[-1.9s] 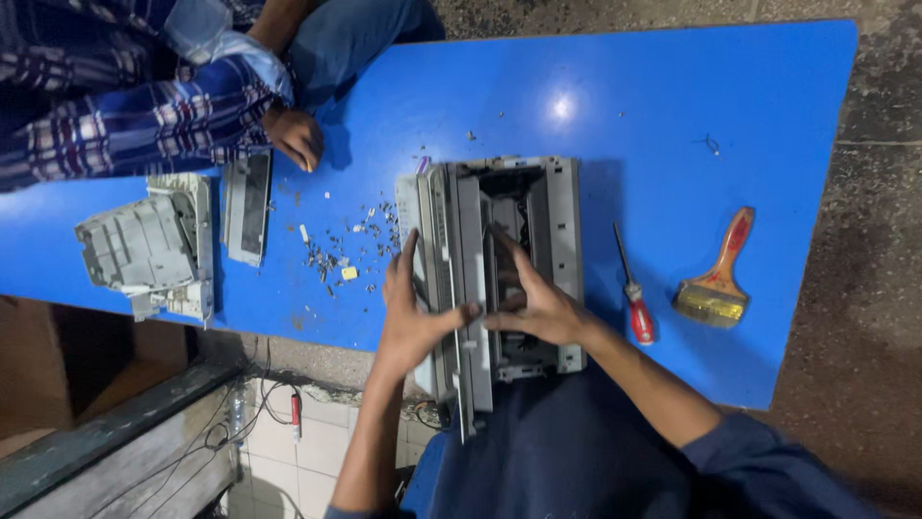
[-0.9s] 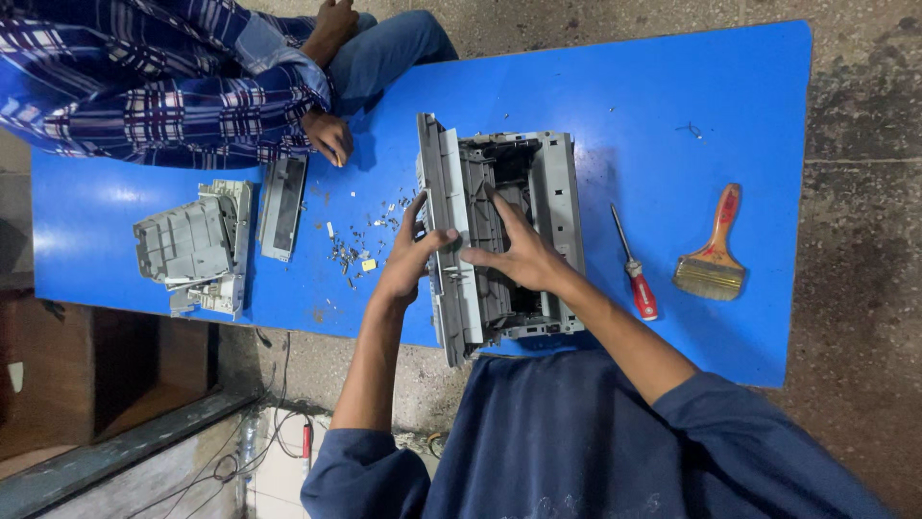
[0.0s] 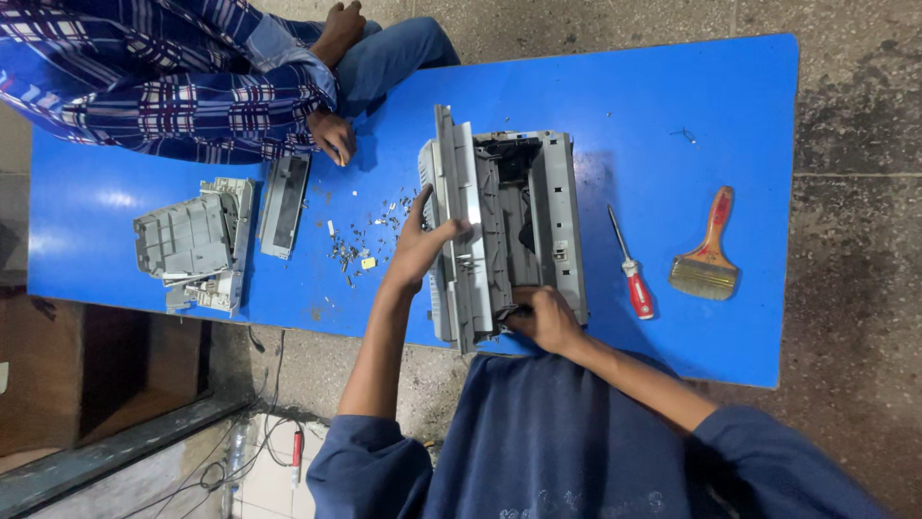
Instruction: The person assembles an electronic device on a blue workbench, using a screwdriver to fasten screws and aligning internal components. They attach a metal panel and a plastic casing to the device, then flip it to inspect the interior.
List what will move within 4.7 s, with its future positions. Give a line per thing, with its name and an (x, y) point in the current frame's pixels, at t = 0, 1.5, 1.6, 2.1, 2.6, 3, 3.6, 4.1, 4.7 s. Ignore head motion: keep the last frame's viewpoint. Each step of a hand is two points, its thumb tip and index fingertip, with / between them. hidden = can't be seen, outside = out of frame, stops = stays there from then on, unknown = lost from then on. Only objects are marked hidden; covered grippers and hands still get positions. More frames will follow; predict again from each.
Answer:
grey laser printer: (501, 234) (504, 234) (503, 234) (507, 238) (508, 234) (511, 233) (490, 246) stops
left hand: (460, 227)/(429, 189) (455, 220)/(427, 189) (451, 217)/(423, 189) (498, 221)/(436, 185) (497, 222)/(434, 183) (463, 221)/(438, 189) (423, 257)/(428, 241) (426, 266)/(424, 242) (437, 267)/(422, 234)
right hand: (510, 321)/(513, 303) (521, 316)/(521, 268) (516, 310)/(520, 259) (527, 316)/(526, 253) (525, 315)/(526, 250) (509, 313)/(527, 244) (514, 306)/(510, 248) (508, 240)/(516, 199) (510, 240)/(503, 208)

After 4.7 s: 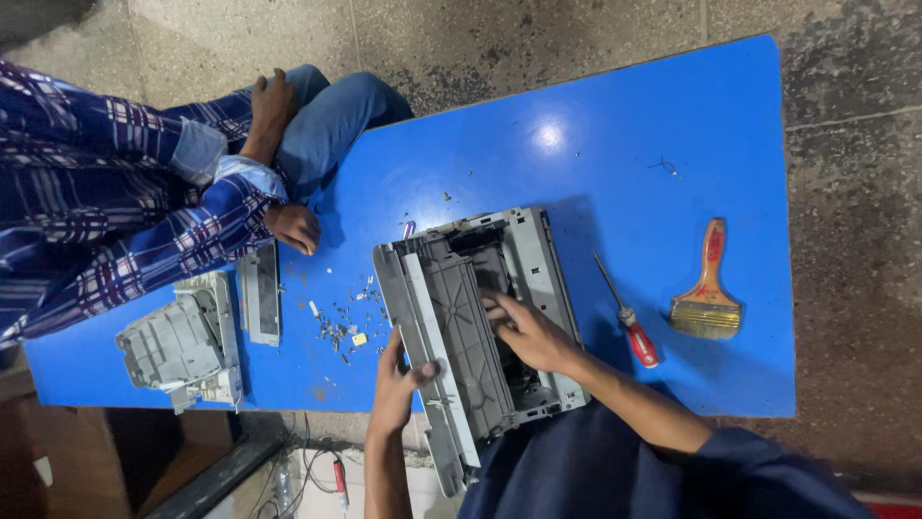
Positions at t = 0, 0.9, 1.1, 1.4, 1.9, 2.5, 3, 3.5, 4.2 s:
grey laser printer: (483, 332) (475, 331) (475, 332) (471, 332) (487, 312) (498, 298) (490, 299) (492, 304) (491, 292)
left hand: (428, 370)/(406, 326) (409, 359)/(412, 332) (412, 363)/(412, 332) (420, 374)/(417, 338) (434, 362)/(435, 316) (467, 341)/(458, 304) (457, 363)/(444, 319) (459, 352)/(448, 309) (442, 341)/(448, 325)
right hand: (499, 328)/(485, 289) (474, 276)/(463, 254) (470, 277)/(457, 259) (464, 277)/(455, 264) (461, 250)/(445, 238) (476, 246)/(470, 233) (479, 267)/(475, 245) (478, 251)/(473, 222) (554, 360)/(552, 339)

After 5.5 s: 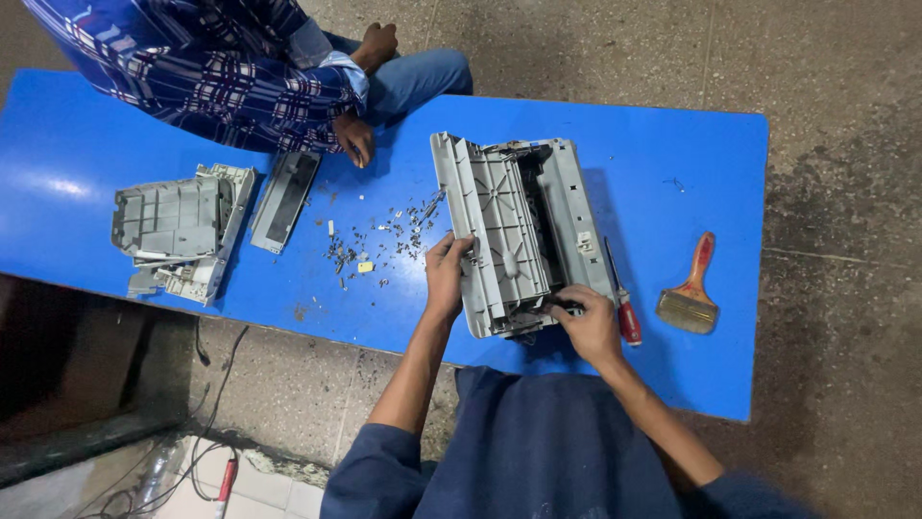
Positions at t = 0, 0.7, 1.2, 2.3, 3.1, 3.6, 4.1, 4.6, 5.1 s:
grey laser printer: (523, 235) (526, 232) (531, 227) (536, 231) (524, 240) (517, 244) (504, 237) (504, 253) (527, 215)
left hand: (468, 241)/(477, 237) (474, 236)/(476, 224) (489, 227)/(487, 212) (523, 250)/(475, 230) (567, 283)/(513, 268) (501, 297)/(504, 282) (494, 286)/(497, 269) (469, 293)/(481, 284) (467, 276)/(471, 237)
right hand: (551, 311)/(557, 299) (553, 318)/(573, 307) (545, 327)/(564, 315) (565, 270)/(598, 222) (520, 287)/(504, 239) (507, 304)/(499, 252) (495, 293)/(479, 242) (524, 262)/(522, 197) (573, 204)/(565, 175)

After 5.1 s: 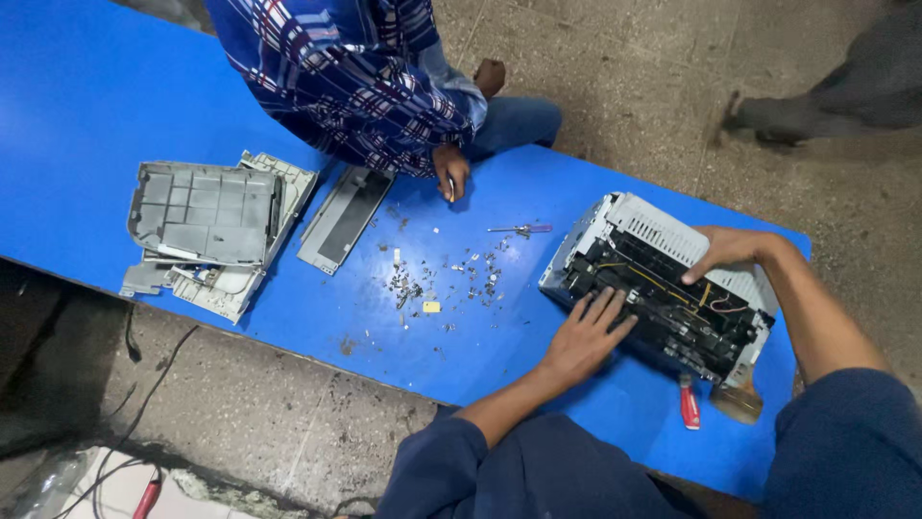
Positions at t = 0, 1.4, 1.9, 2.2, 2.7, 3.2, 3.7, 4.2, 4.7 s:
grey laser printer: (660, 293) (648, 305) (642, 306) (649, 345) (646, 366) (647, 342) (659, 355) (631, 422) (631, 469)
long narrow grey panel: (346, 218) (356, 212) (345, 233) (450, 302) (726, 361) (692, 321) (620, 310) (528, 346) (500, 333)
left hand: (612, 347)/(635, 312) (364, 254)/(339, 225) (358, 271)/(310, 240) (436, 370)/(403, 314) (682, 417)/(673, 335) (678, 377)/(655, 310) (612, 382)/(588, 311) (524, 439)/(504, 360) (490, 430)/(475, 350)
right hand: (690, 287)/(667, 253) (658, 263)/(681, 239) (633, 279)/(670, 256) (621, 320)/(658, 285) (693, 345)/(694, 319) (694, 331)/(703, 301) (686, 350)/(691, 318) (653, 460)/(658, 384) outside/(636, 494)

